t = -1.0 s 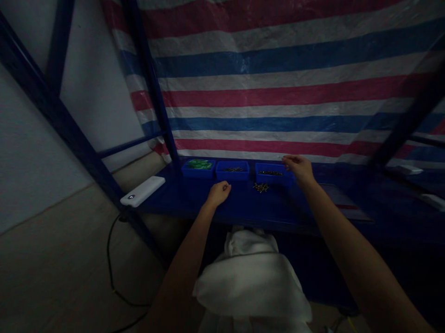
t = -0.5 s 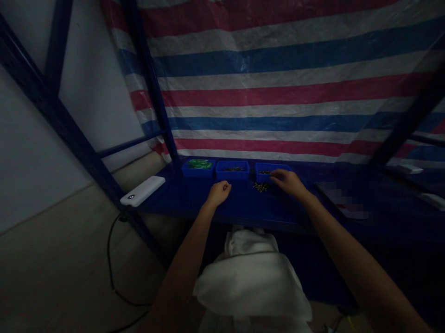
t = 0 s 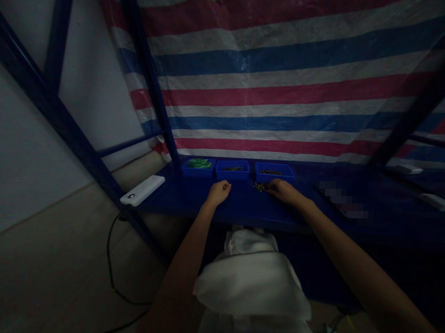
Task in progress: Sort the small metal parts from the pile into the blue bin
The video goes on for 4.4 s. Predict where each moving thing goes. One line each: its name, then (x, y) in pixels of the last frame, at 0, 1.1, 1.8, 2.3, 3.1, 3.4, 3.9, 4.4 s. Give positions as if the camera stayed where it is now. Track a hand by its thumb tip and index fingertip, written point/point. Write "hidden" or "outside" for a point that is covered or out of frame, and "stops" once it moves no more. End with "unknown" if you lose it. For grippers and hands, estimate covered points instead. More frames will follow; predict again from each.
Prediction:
small metal part: (266, 189) (278, 159) hidden hidden hidden hidden hidden hidden
small metal part: hidden hidden hidden hidden (267, 188) (274, 167) (274, 161) hidden
right hand: (269, 191)/(267, 190) (278, 160)/(280, 159) (272, 183)/(267, 180) (272, 187)/(265, 187) (268, 189)/(266, 189) (274, 167)/(274, 170) (282, 154)/(280, 157) (277, 167)/(278, 162)

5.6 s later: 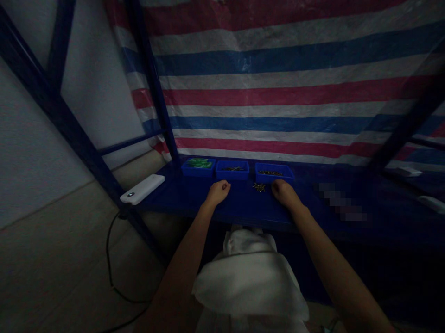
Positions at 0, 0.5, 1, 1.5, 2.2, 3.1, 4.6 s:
small metal part: hidden (273, 187) (269, 182) (274, 165) hidden hidden hidden
small metal part: hidden hidden hidden hidden hidden (261, 187) (277, 163)
right hand: (273, 187)/(271, 187) (274, 187)/(273, 185) (269, 182)/(270, 182) (275, 163)/(280, 164) (275, 172)/(275, 169) (262, 186)/(265, 189) (279, 157)/(280, 160)

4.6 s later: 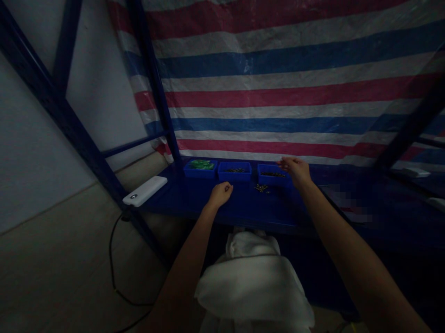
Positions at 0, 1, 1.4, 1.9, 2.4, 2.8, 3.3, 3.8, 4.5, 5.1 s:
small metal part: hidden (266, 190) (283, 160) (283, 159) hidden hidden hidden hidden hidden hidden
small metal part: hidden hidden hidden hidden hidden (265, 187) (269, 187) (281, 164) hidden hidden
right hand: (282, 158)/(283, 161) (267, 191)/(266, 191) (283, 161)/(285, 159) (290, 153)/(291, 157) (272, 176)/(269, 175) (268, 189)/(264, 188) (269, 188)/(269, 188) (280, 165)/(281, 163) (280, 165)/(282, 162) (269, 187)/(264, 187)

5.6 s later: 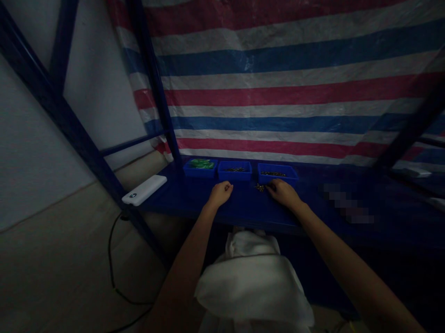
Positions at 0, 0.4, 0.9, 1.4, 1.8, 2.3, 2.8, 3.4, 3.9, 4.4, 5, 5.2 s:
small metal part: hidden (265, 188) (276, 171) (278, 168) hidden hidden hidden hidden hidden hidden hidden hidden
small metal part: hidden hidden hidden hidden hidden hidden (264, 189) (275, 165) (283, 162) hidden hidden hidden
right hand: (268, 188)/(268, 187) (265, 188)/(265, 187) (282, 163)/(279, 167) (285, 167)/(283, 166) (278, 166)/(280, 162) (262, 189)/(264, 189) (266, 192)/(264, 191) (276, 167)/(276, 165) (281, 163)/(283, 161) (272, 179)/(268, 175) (267, 189)/(263, 188) (265, 189)/(264, 189)

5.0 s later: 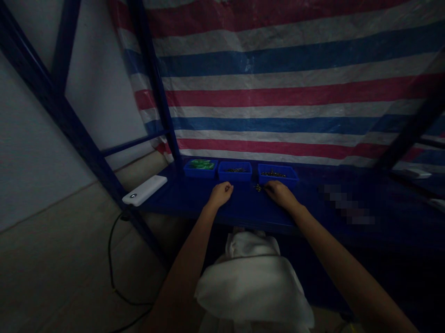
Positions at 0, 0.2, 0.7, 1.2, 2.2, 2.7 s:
small metal part: hidden (263, 188) (266, 181) (279, 167) hidden hidden
right hand: (267, 189)/(263, 189) (266, 190)/(264, 189) (268, 183)/(265, 181) (283, 160)/(281, 164) (278, 171)/(278, 168) (260, 191)/(260, 190)

